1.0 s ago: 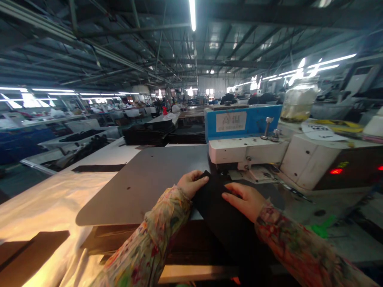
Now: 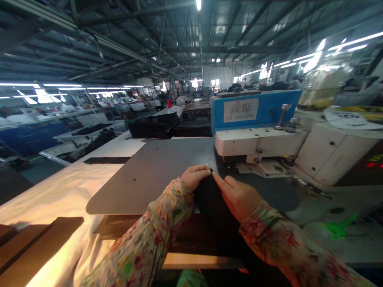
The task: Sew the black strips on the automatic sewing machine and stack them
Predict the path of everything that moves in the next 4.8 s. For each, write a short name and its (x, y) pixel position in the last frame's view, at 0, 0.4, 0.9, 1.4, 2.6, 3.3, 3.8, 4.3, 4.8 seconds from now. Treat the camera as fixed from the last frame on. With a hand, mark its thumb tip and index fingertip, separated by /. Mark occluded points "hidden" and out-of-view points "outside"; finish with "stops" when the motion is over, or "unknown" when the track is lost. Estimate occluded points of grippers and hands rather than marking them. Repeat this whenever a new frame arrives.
black fabric strip: (226, 227) (227, 229) (245, 225) (247, 223) (243, 217) (240, 213) (239, 209) (237, 205) (235, 199)
left hand: (212, 172)/(212, 174) (214, 174)/(216, 176) (226, 180)/(227, 177) (227, 179)/(225, 174) (230, 181)/(228, 174) stops
right hand: (223, 187)/(212, 174) (224, 188)/(214, 176) (236, 178)/(229, 176) (232, 172)/(226, 169) stops

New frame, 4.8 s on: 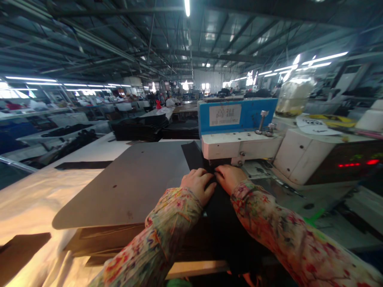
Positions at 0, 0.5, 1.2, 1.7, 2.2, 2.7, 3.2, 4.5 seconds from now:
black fabric strip: (221, 203) (218, 196) (217, 189) (215, 180) (211, 172) (205, 167) (198, 161) (193, 152)
left hand: (216, 185)/(215, 178) (216, 185)/(215, 177) (215, 185)/(215, 178) (215, 185)/(215, 178) (215, 185)/(215, 177) (215, 185)/(215, 178) (215, 185)/(215, 178) (201, 170)/(206, 167)

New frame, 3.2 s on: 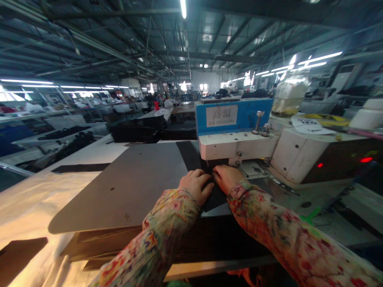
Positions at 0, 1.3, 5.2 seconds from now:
black fabric strip: (196, 162) (190, 153) hidden
left hand: (213, 185)/(213, 178) (199, 171)/(204, 168) unknown

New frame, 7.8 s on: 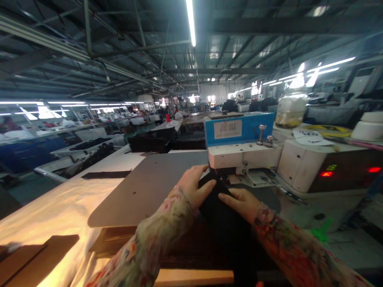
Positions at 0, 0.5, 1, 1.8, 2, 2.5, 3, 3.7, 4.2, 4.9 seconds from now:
black fabric strip: (227, 227) (230, 229) (228, 231) (235, 233) (239, 231) (239, 230) (239, 228) (237, 225) (234, 222) (233, 220)
left hand: (215, 183)/(213, 170) (217, 183)/(219, 185) (215, 183)/(215, 188) (216, 188)/(217, 185) (218, 190)/(220, 187) (222, 190)/(220, 184) stops
right hand: (220, 195)/(218, 204) (221, 188)/(216, 180) (222, 192)/(216, 183) (225, 191)/(219, 190) (224, 185)/(220, 184) (224, 181)/(220, 180) stops

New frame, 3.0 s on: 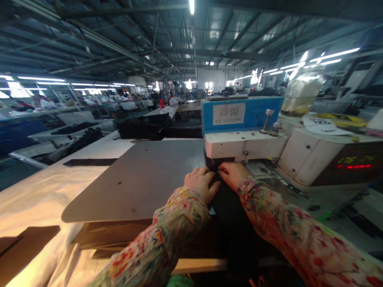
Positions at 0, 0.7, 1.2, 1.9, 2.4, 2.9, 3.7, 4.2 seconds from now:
black fabric strip: (235, 221) (232, 218) (230, 215) (229, 213) (227, 208) (224, 203) (222, 195) (220, 187)

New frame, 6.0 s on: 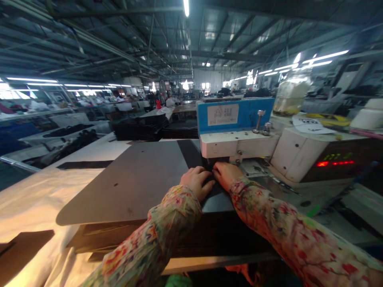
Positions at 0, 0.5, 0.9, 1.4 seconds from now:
black fabric strip: (195, 159) (191, 153) (190, 151) (185, 151)
left hand: (214, 182)/(213, 175) (205, 176)/(209, 172) (200, 168)/(203, 166) (192, 165)/(189, 164)
right hand: (214, 170)/(215, 172) (214, 170)/(215, 171) (215, 170)/(214, 171) (217, 186)/(212, 186)

